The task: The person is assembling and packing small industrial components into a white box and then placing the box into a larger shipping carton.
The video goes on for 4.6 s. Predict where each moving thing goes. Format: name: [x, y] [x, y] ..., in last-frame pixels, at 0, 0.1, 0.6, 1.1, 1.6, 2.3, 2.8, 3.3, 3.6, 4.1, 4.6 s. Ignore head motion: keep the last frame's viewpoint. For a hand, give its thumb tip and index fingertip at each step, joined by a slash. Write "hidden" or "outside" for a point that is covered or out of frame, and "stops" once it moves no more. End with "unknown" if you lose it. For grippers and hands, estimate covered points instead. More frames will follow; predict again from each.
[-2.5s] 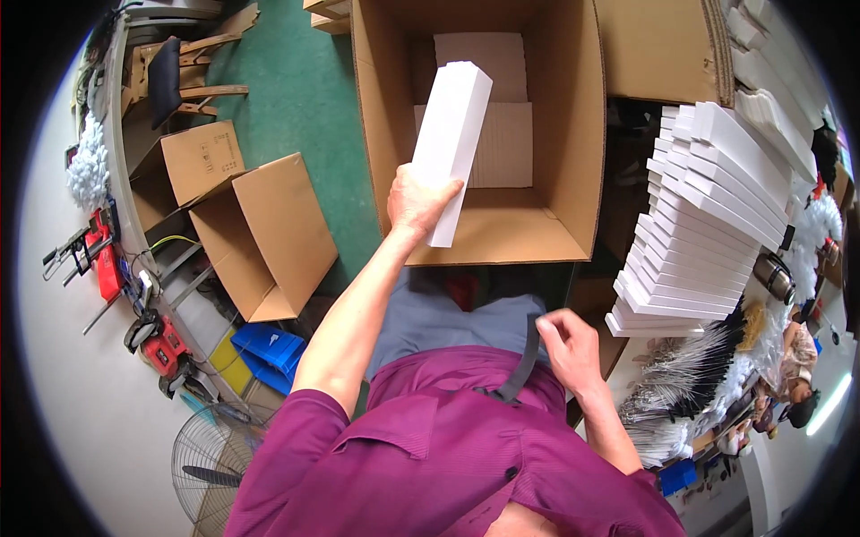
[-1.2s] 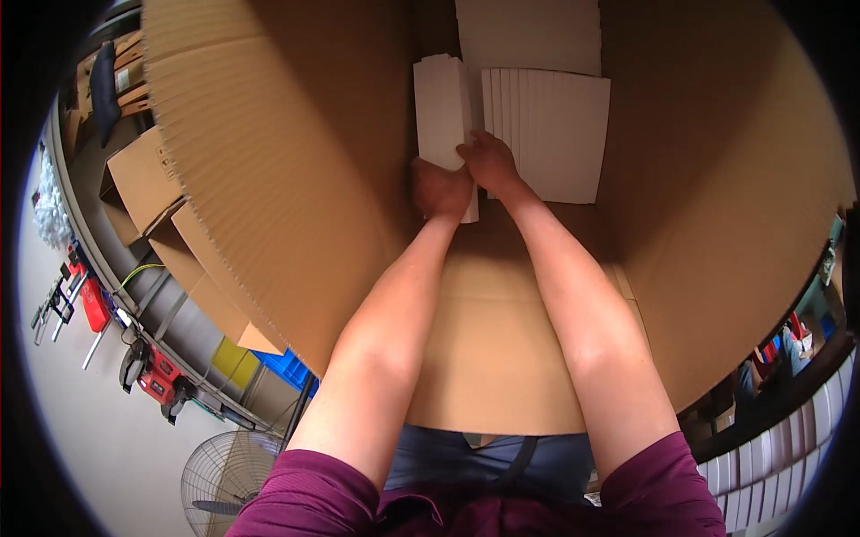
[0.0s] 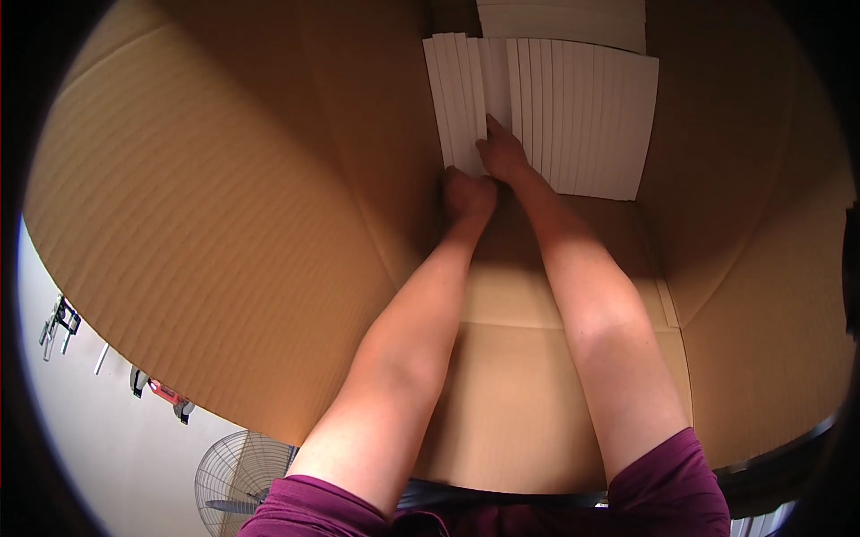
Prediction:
left hand: [486, 176]/[462, 172] [483, 177]/[461, 171] [493, 171]/[472, 162] [495, 179]/[479, 178] [518, 199]/[513, 188] unknown
right hand: [480, 140]/[488, 113] [481, 143]/[486, 117] [482, 143]/[486, 120] [486, 147]/[495, 127] [544, 176]/[550, 169] [535, 426]/[540, 399] [586, 513]/[590, 486] outside/[611, 515] outside/[619, 515] stops

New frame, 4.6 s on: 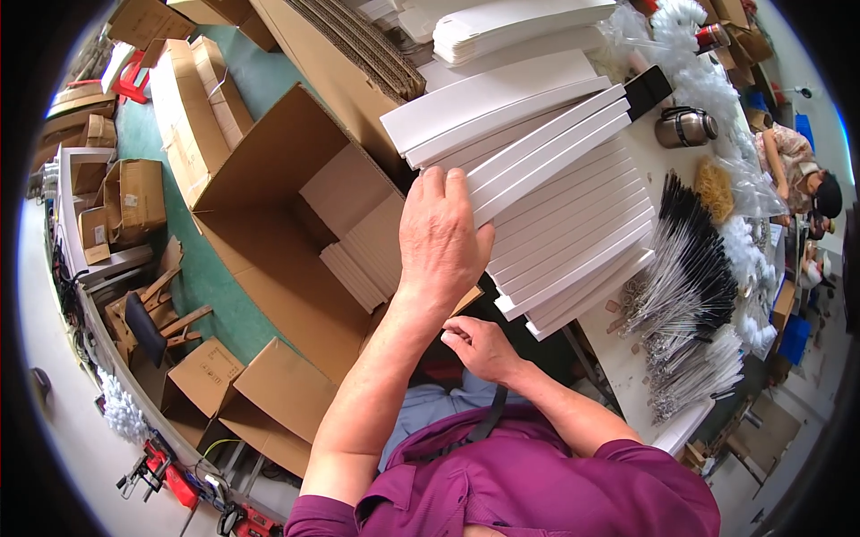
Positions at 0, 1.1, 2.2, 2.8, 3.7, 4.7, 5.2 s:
bundle of long white boxes: [543, 157] [435, 267] [390, 288] [385, 262] [384, 252] stops
left hand: [479, 221]/[461, 172] [399, 386]/[387, 354] [371, 335]/[376, 332] [360, 284]/[361, 286] [364, 261]/[371, 268] [363, 259]/[376, 263] [365, 250]/[380, 257]
right hand: [446, 337]/[446, 328] [404, 324]/[408, 286] [367, 301]/[384, 297] [367, 268]/[387, 257] [370, 255]/[387, 241] [366, 262]/[383, 249] [370, 260]/[388, 249]

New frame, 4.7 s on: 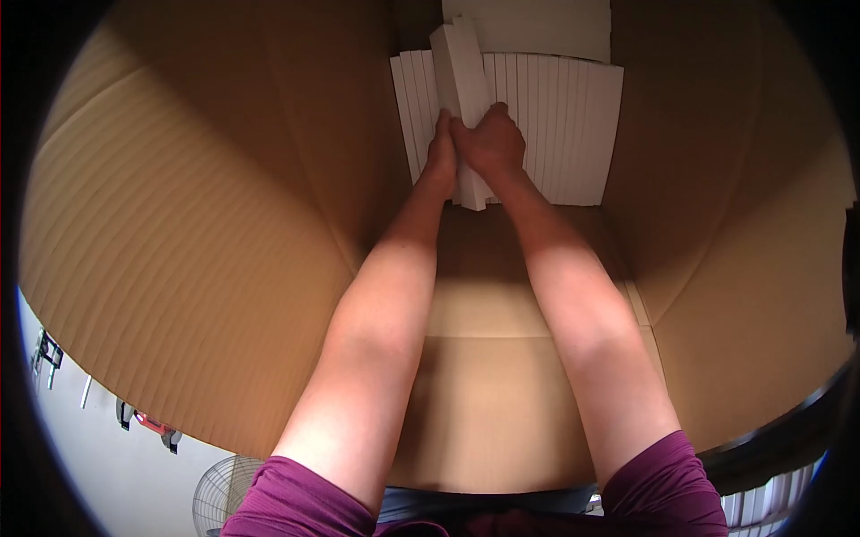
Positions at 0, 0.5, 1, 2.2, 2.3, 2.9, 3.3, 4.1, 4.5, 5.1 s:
bundle of long white boxes: [421, 121] [421, 121] [421, 121] [421, 121] [421, 121] [421, 121] [421, 121] [421, 121] [422, 140] [422, 141]
bundle of long white boxes: [465, 110] [472, 109] [469, 106] [454, 112] [457, 113] [451, 115] [458, 116] [456, 140] [449, 133] [449, 133]
left hand: [443, 110]/[454, 122] [456, 97]/[467, 118] [448, 90]/[447, 123] [465, 115]/[440, 140] [466, 115]/[443, 140] [456, 118]/[431, 136] [472, 49]/[451, 28] [472, 81]/[453, 67] [414, 77]/[411, 71] [417, 89]/[417, 78]
right hand: [452, 123]/[491, 119] [455, 119]/[495, 120] [454, 125]/[485, 115] [447, 161]/[468, 170] [450, 171]/[469, 179] [448, 184]/[463, 178] [505, 146]/[528, 135] stops

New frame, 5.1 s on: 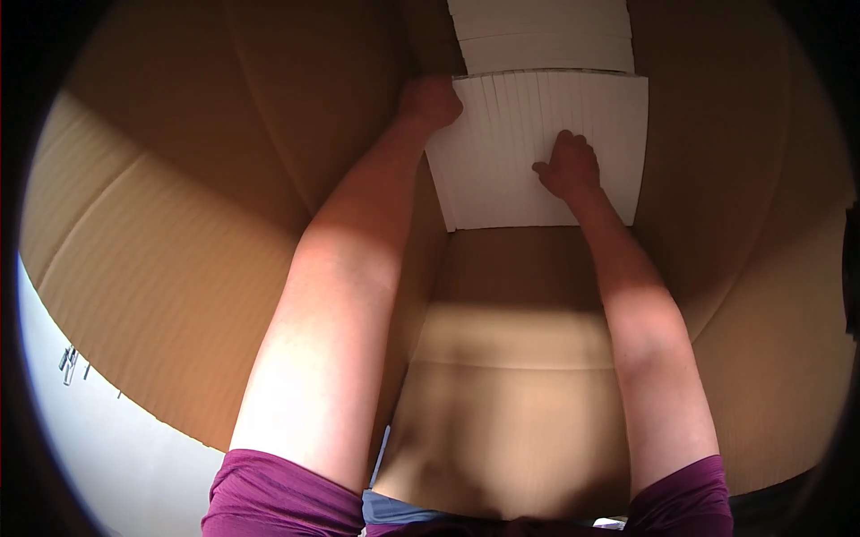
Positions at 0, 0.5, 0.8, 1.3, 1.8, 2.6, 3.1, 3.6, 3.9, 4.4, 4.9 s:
bundle of long white boxes: [450, 156] [441, 154] [452, 157] [446, 158] [448, 155] [428, 145] stops
left hand: [444, 99]/[444, 87] [445, 115]/[435, 88] [446, 106]/[438, 103] [438, 105]/[432, 99] [435, 99]/[428, 88] [448, 184]/[418, 171] [461, 190]/[417, 174] [469, 191]/[424, 174] [467, 191]/[423, 175] [467, 187]/[423, 172] [474, 183]/[426, 171]
right hand: [540, 168]/[562, 151] [540, 168]/[563, 151] [537, 169]/[562, 151] [534, 164]/[561, 146] [533, 159]/[561, 139] [520, 154]/[548, 135] [523, 156]/[552, 134] [526, 155]/[557, 134] [531, 162]/[554, 146] [541, 172]/[562, 164] [551, 181]/[571, 173]

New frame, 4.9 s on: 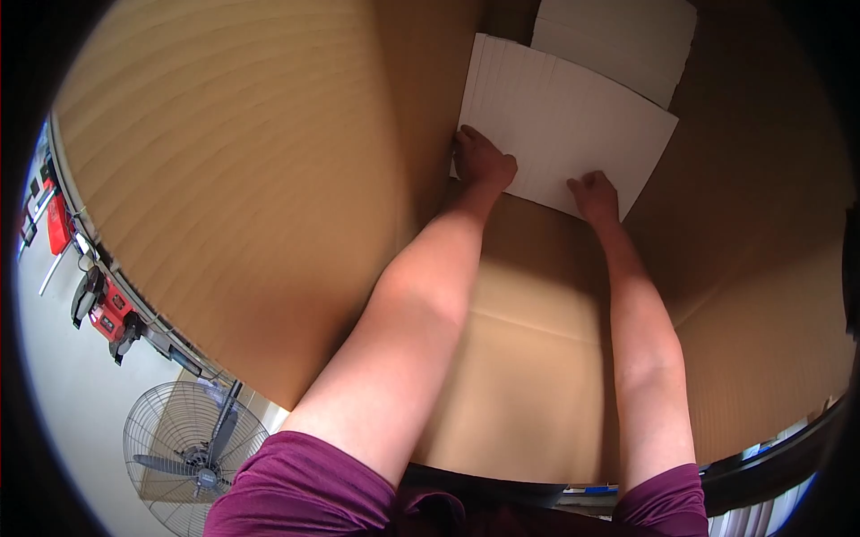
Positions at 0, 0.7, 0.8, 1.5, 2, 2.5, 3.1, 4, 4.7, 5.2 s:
left hand: [504, 157]/[461, 129] [536, 220]/[526, 216] [543, 231]/[531, 225] [532, 254]/[514, 241] [488, 259]/[477, 241] [615, 441]/[617, 398] outside/[698, 509] unknown
right hand: [569, 182]/[586, 182] [578, 212]/[592, 212] [580, 221]/[594, 223] [560, 256]/[574, 256] [557, 327]/[567, 316] [553, 460]/[563, 445] outside/[586, 532] [654, 525]/[660, 503] [657, 519]/[659, 502] [656, 525]/[657, 513]

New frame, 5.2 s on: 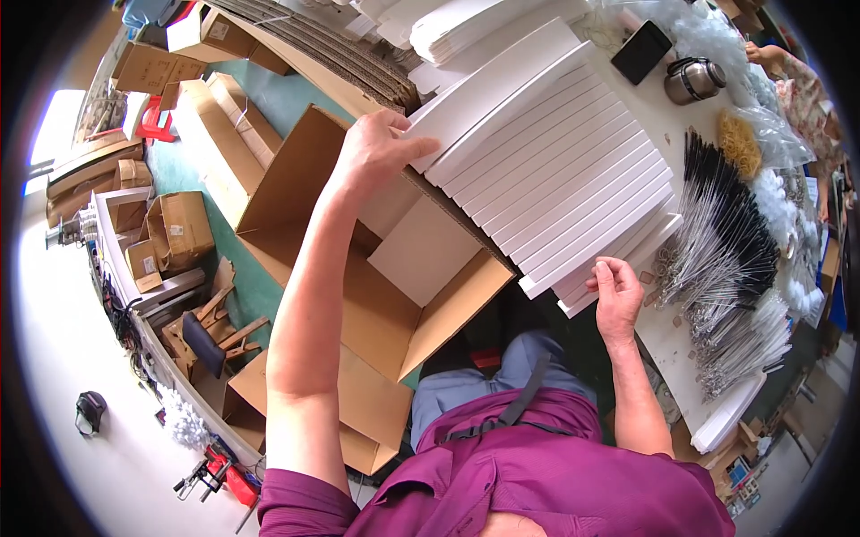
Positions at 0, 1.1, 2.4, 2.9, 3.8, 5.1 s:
bundle of long white boxes: [492, 95] [493, 85] [555, 164] [537, 162] [613, 229] [621, 258]
left hand: [434, 149]/[404, 128] [452, 150]/[426, 119] [497, 236]/[478, 210] [487, 224]/[472, 200] [535, 288]/[526, 260] [454, 170]/[438, 177]
right hand: [600, 264]/[597, 261] [594, 250]/[590, 249] [582, 221]/[610, 228] [576, 204]/[601, 203] [636, 238]/[624, 235] [619, 244]/[623, 249]

